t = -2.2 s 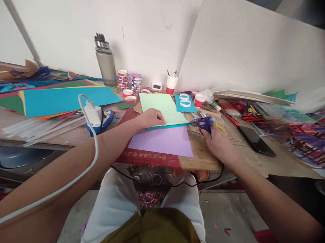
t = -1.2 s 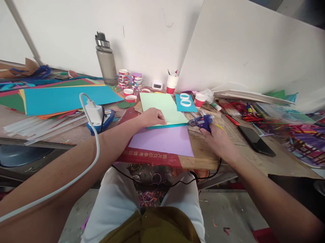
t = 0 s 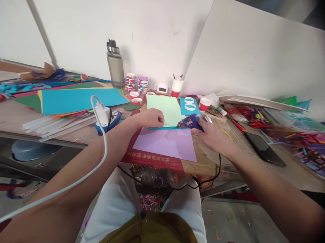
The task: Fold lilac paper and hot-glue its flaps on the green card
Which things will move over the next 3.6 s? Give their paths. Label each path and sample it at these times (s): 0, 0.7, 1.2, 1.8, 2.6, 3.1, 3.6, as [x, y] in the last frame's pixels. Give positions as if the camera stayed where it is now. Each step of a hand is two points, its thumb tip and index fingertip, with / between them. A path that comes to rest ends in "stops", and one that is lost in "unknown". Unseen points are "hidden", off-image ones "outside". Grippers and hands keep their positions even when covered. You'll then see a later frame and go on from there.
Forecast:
blue hot glue gun: [191, 122] [177, 121] [167, 120] [171, 121] [163, 120] [184, 122] [201, 123]
left hand: [160, 125]/[160, 127] [153, 126]/[155, 126] [152, 126]/[152, 126] stops
right hand: [194, 128]/[194, 129] [179, 127]/[178, 125] [170, 127]/[169, 125] [175, 127]/[174, 126] [166, 126]/[167, 126] [186, 127]/[187, 129] [202, 128]/[203, 131]

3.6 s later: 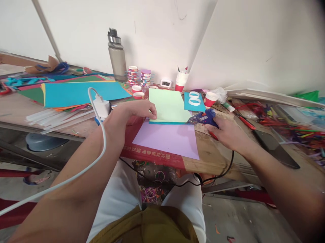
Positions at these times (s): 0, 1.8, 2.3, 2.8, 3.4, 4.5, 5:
blue hot glue gun: [205, 118] [248, 117] [243, 120] [238, 124] stops
right hand: [206, 124]/[207, 127] [242, 114]/[244, 120] unknown

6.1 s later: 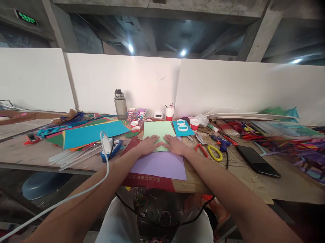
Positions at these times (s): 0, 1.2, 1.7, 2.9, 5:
left hand: [161, 143]/[159, 138] [151, 133]/[148, 133] [155, 138]/[152, 137] [161, 151]/[160, 145] [162, 149]/[160, 150]
right hand: [162, 144]/[163, 138] [160, 145]/[158, 142] [160, 151]/[158, 143] [165, 151]/[163, 141] [225, 145]/[228, 142]

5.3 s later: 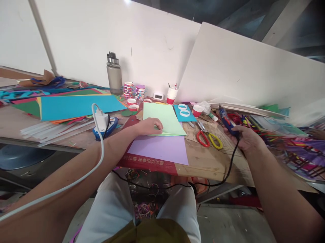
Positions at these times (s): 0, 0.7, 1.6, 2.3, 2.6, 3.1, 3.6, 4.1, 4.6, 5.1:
blue hot glue gun: [229, 124] [197, 121] [180, 132] [197, 132] [198, 132] [187, 131] [172, 131] [162, 129] [156, 128] [167, 128]
left hand: [161, 133]/[160, 133] [161, 132]/[160, 133] [161, 132]/[160, 134] [161, 132]/[160, 134] [161, 133]/[160, 133] [159, 133]/[159, 134] [155, 133]/[155, 134] [146, 128]/[153, 130] stops
right hand: [230, 131]/[229, 125] [196, 133]/[198, 130] [184, 140]/[182, 137] [199, 139]/[199, 137] [201, 139]/[202, 139] [191, 140]/[193, 141] [177, 139]/[175, 137] [168, 137]/[166, 135] [162, 136]/[162, 136] [173, 135]/[175, 136]

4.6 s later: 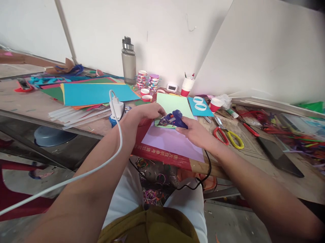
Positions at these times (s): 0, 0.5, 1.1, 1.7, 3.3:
blue hot glue gun: [173, 119] [186, 120] [172, 118] [183, 119] [215, 124]
right hand: [177, 128]/[176, 128] [189, 128]/[191, 130] [177, 127]/[179, 128] [186, 128]/[189, 129] [216, 132]/[218, 135]

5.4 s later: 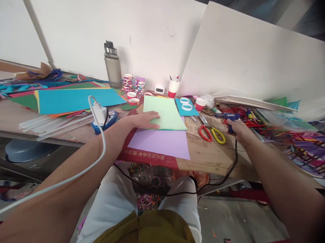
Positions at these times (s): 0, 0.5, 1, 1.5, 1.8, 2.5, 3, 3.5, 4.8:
blue hot glue gun: [231, 118] [223, 126] stops
left hand: [159, 128]/[160, 119] [160, 130]/[160, 116] [161, 131]/[155, 113] [159, 132]/[153, 112] [156, 127]/[150, 112] [167, 129]/[162, 117] [162, 115]/[160, 112] [162, 119]/[161, 119] [162, 128]/[160, 117]
right hand: [224, 117]/[227, 125] [180, 115]/[179, 109] [156, 120]/[157, 110] [166, 122]/[166, 112] [170, 122]/[168, 114] [172, 120]/[171, 111] [164, 131]/[161, 115] [166, 130]/[163, 120] [165, 127]/[164, 118]

